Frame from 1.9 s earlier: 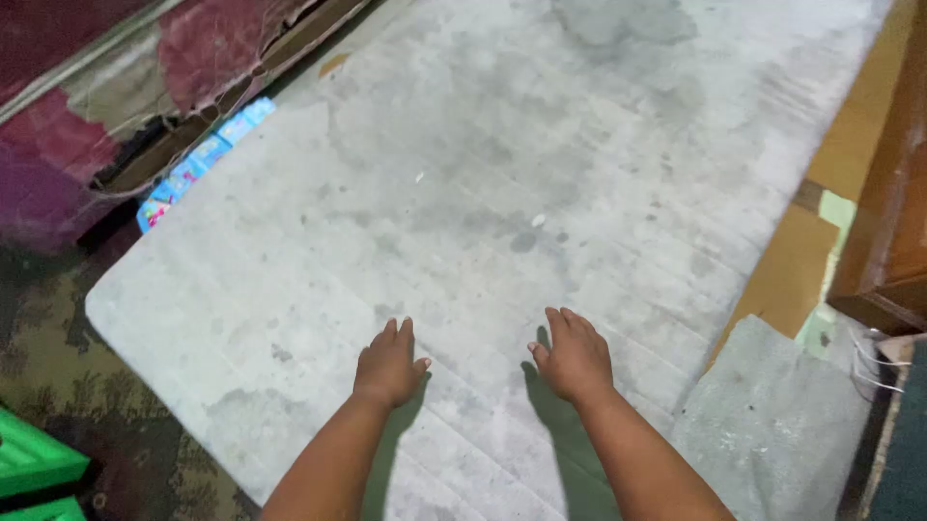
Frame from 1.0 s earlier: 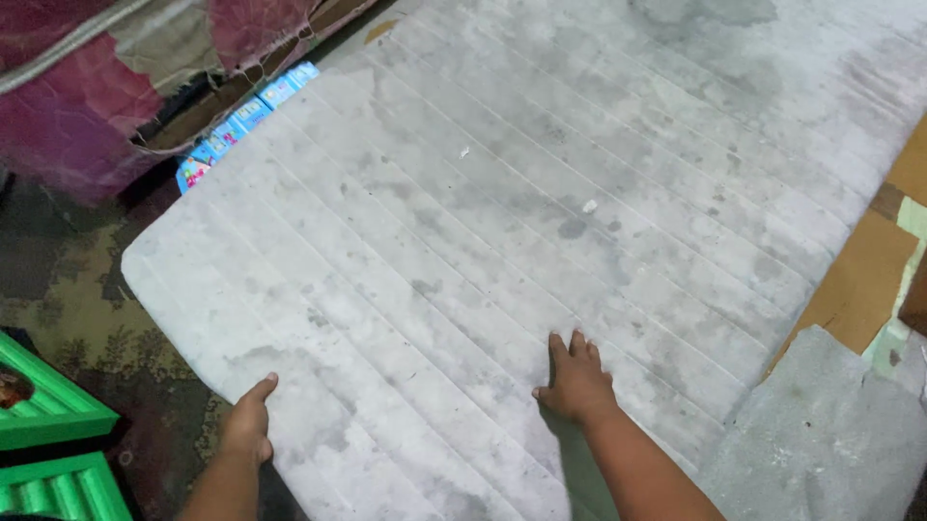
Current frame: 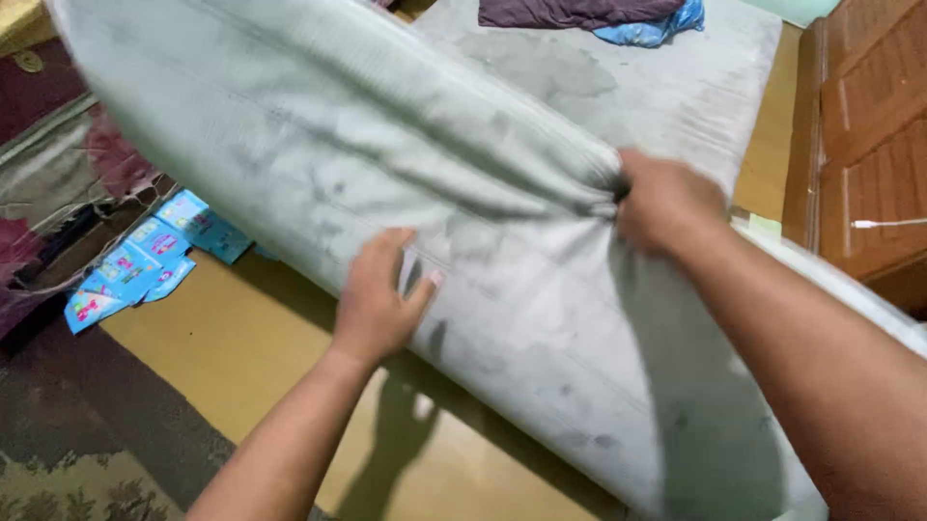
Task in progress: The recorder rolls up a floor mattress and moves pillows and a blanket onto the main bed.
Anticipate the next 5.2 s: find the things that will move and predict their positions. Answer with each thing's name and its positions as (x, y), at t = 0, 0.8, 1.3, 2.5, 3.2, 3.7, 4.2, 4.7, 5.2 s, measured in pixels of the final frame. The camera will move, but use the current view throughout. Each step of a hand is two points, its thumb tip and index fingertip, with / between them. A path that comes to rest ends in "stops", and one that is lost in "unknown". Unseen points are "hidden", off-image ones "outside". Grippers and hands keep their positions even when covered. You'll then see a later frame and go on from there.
stained white mattress: (507, 246) (473, 231) (470, 235) (522, 124) (526, 137) (532, 137) (529, 123) (517, 113) (549, 45)
left hand: (428, 272)/(405, 232) (447, 312)/(423, 280) (441, 307)/(428, 280) (480, 132)/(484, 88) (487, 168)/(477, 150) (488, 169)/(479, 148) (497, 154)/(490, 132) (424, 167)/(459, 150) (496, 36)/(513, 23)
right hand: (626, 206)/(617, 175) (509, 390)/(509, 358) (471, 377)/(468, 344) (574, 143)/(615, 105) (552, 197)/(588, 184) (552, 188)/(589, 175) (515, 210)/(521, 185) (521, 189)/(517, 178) (570, 111)/(587, 44)

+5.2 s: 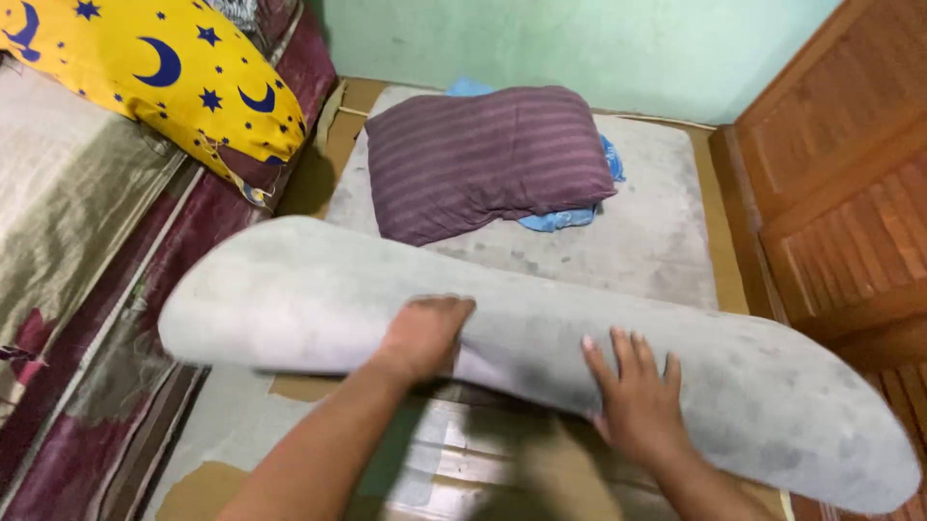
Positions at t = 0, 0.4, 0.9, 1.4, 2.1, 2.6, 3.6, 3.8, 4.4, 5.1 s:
stained white mattress: (529, 333) (547, 257) (525, 238) (516, 269) (514, 239) (517, 232) (494, 235) stops
purple striped pillow: (485, 156) (485, 156) (485, 156) (485, 156) (485, 156) (494, 163) (649, 88) (690, 68) (643, 153) (488, 21)
left hand: (450, 335)/(468, 306) (523, 274)/(510, 211) (532, 191)/(513, 159) (520, 219)/(504, 191) (523, 134)/(510, 93) (521, 164)/(510, 112) (525, 150)/(508, 141) (556, 133)/(538, 137) (576, 87)/(579, 94) outside
right hand: (588, 423)/(585, 337) (606, 230)/(620, 166) (584, 178)/(595, 138) (569, 197)/(583, 163) (554, 155)/(582, 130) (556, 140)/(580, 131) unknown

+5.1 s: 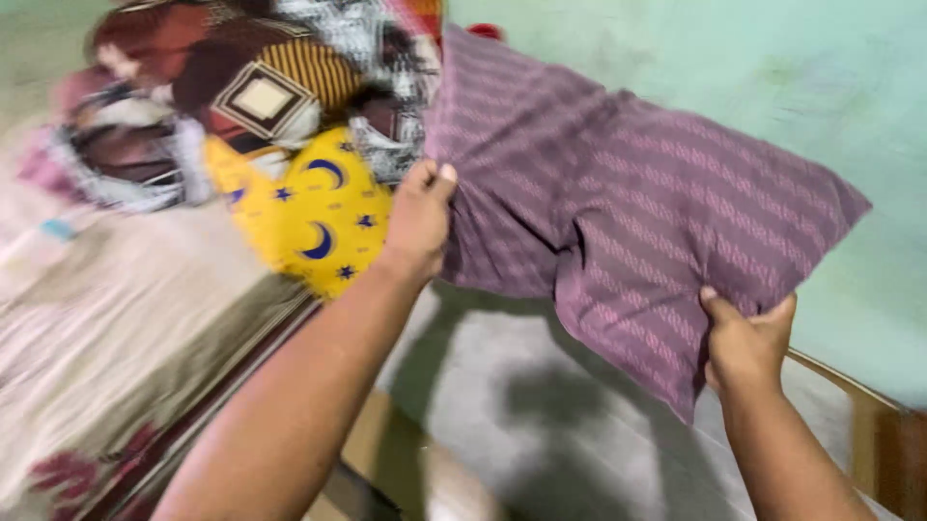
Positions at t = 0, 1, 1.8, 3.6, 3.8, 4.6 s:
stained white mattress: (565, 420) (565, 420) (565, 420) (528, 344) (590, 421) (583, 372)
purple striped pillow: (623, 210) (130, 198) hidden hidden hidden hidden
blue and white floral pillow: (614, 282) (614, 282) (614, 282) (726, 346) (670, 364) (670, 385)
left hand: (454, 169)/(461, 176) (230, 265)/(169, 226) (575, 352)/(578, 317) (598, 373)/(590, 345) (607, 380)/(601, 356) (607, 371)/(595, 378)
right hand: (706, 293)/(764, 268) (381, 229)/(403, 177) (674, 391)/(694, 369) (750, 430)/(748, 407) (716, 434)/(747, 383) (698, 443)/(735, 431)

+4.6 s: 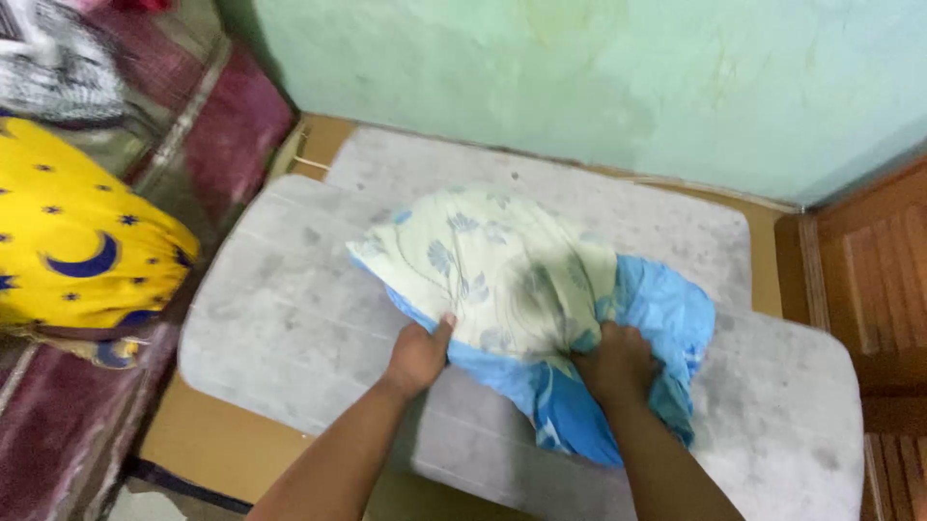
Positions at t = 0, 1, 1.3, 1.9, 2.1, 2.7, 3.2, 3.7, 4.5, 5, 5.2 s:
stained white mattress: (492, 412) (492, 412) (492, 412) (492, 412) (492, 412) (504, 345) (507, 345) (500, 354) (485, 394) (518, 298) (533, 282)
blue and white floral pillow: (529, 304) outside outside outside stops
right hand: (568, 356)/(602, 328) outside outside (121, 231)/(116, 140) (333, 266)/(351, 202) (742, 465)/(835, 466) outside (481, 473)/(484, 411) (532, 493)/(520, 469) (557, 275)/(579, 231) (566, 310)/(604, 266)

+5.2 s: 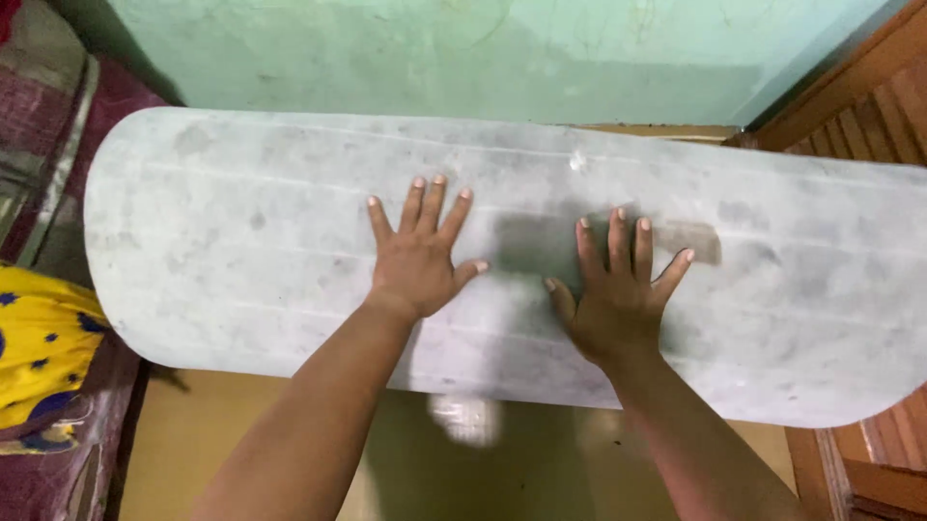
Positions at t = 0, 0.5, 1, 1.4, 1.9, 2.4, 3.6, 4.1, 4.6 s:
stained white mattress: (507, 260) (518, 243) (511, 242) (507, 253) (542, 225) (532, 190) stops
left hand: (482, 273)/(467, 196) (403, 233)/(369, 199) (414, 239)/(382, 208) (417, 244)/(384, 213) (411, 308)/(385, 266) (339, 379)/(313, 326) outside outside outside
right hand: (550, 283)/(584, 225) (545, 219)/(570, 178) (587, 226)/(618, 182) (671, 266)/(712, 238) (678, 252)/(711, 218) (590, 305)/(617, 247) outside outside outside

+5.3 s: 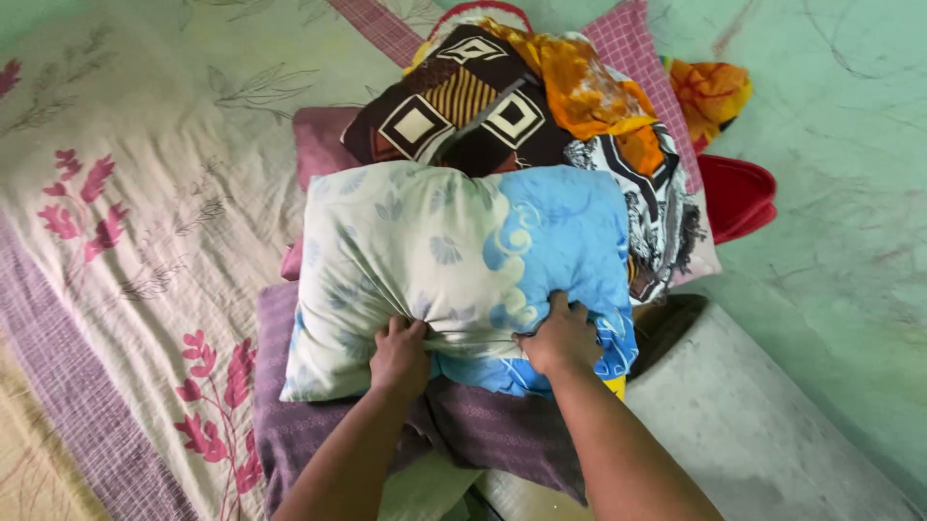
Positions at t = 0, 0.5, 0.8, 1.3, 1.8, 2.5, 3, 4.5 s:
blue and white floral pillow: (463, 275) (463, 279) (449, 277) (354, 343) (377, 311) (423, 299) (238, 457) outside
left hand: (420, 354)/(427, 332) (424, 368)/(416, 345) (390, 365)/(379, 365) (295, 468)/(332, 463) (204, 406)/(187, 394) (271, 416)/(255, 403) outside outside
right hand: (511, 337)/(556, 293) (528, 332)/(542, 304) (494, 303)/(491, 271) (294, 406)/(256, 348) (467, 313)/(477, 246) (522, 354)/(533, 356) (271, 409)/(266, 387) outside

